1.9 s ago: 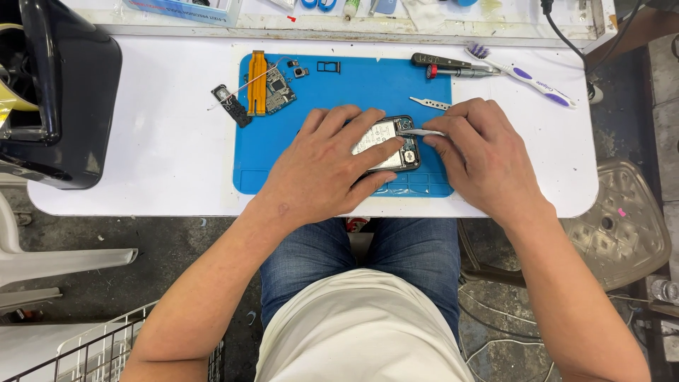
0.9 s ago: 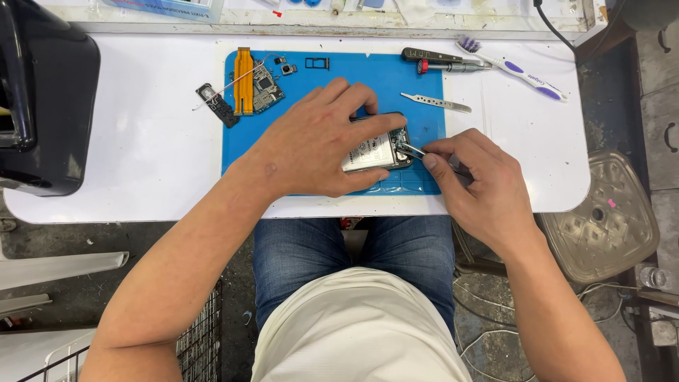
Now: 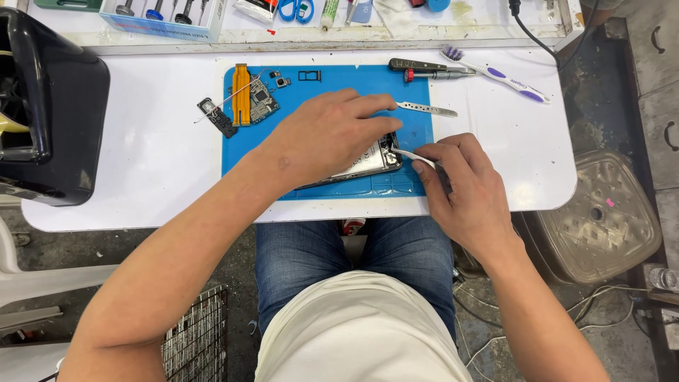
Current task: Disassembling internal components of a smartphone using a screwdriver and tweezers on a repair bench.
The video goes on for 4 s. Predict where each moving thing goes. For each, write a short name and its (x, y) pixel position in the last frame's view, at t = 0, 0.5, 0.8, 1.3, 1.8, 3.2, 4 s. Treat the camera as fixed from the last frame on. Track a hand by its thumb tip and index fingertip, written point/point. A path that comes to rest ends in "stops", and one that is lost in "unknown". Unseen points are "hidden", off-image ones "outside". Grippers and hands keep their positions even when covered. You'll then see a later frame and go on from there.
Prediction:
curved metal tweezers: (426, 161) (442, 150) (438, 152) (438, 151) hidden hidden hidden
small teal circuit board: (382, 116) (380, 101) (379, 101) (374, 102) (389, 102) (399, 98) (402, 101)
left hand: (377, 137)/(395, 126) (372, 103)/(386, 94) (370, 103)/(382, 91) (367, 106)/(375, 100) (383, 112)/(381, 108) (390, 112)/(390, 107) (391, 111)/(394, 94)
right hand: (421, 164)/(421, 152) (442, 146)/(435, 136) (437, 148)/(431, 137) (434, 151)/(432, 136) (406, 107)/(405, 97) (411, 101)/(408, 93) (416, 102)/(410, 98)

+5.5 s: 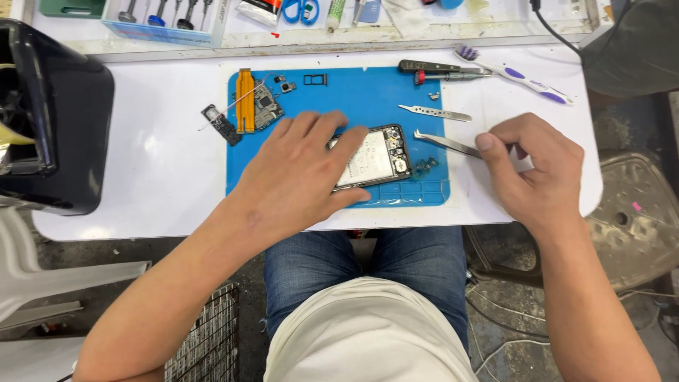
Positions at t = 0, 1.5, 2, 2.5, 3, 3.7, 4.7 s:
opened smartphone with exposed battery: (355, 159) (155, 131) stops
small teal circuit board: (423, 168) (424, 163) (413, 154) (368, 136) (359, 147) (354, 145) hidden
left hand: (365, 199)/(359, 132) (428, 175)/(423, 154) (416, 165)/(404, 151) (371, 142)/(373, 139) (362, 144)/(359, 132) (369, 154)/(356, 122) (409, 142)/(419, 131)
right hand: (485, 135)/(491, 150) (468, 136)/(468, 128) (467, 138)/(470, 124) (442, 94)/(439, 85) (452, 88)/(440, 83) (442, 99)/(443, 100) (464, 137)/(460, 122)

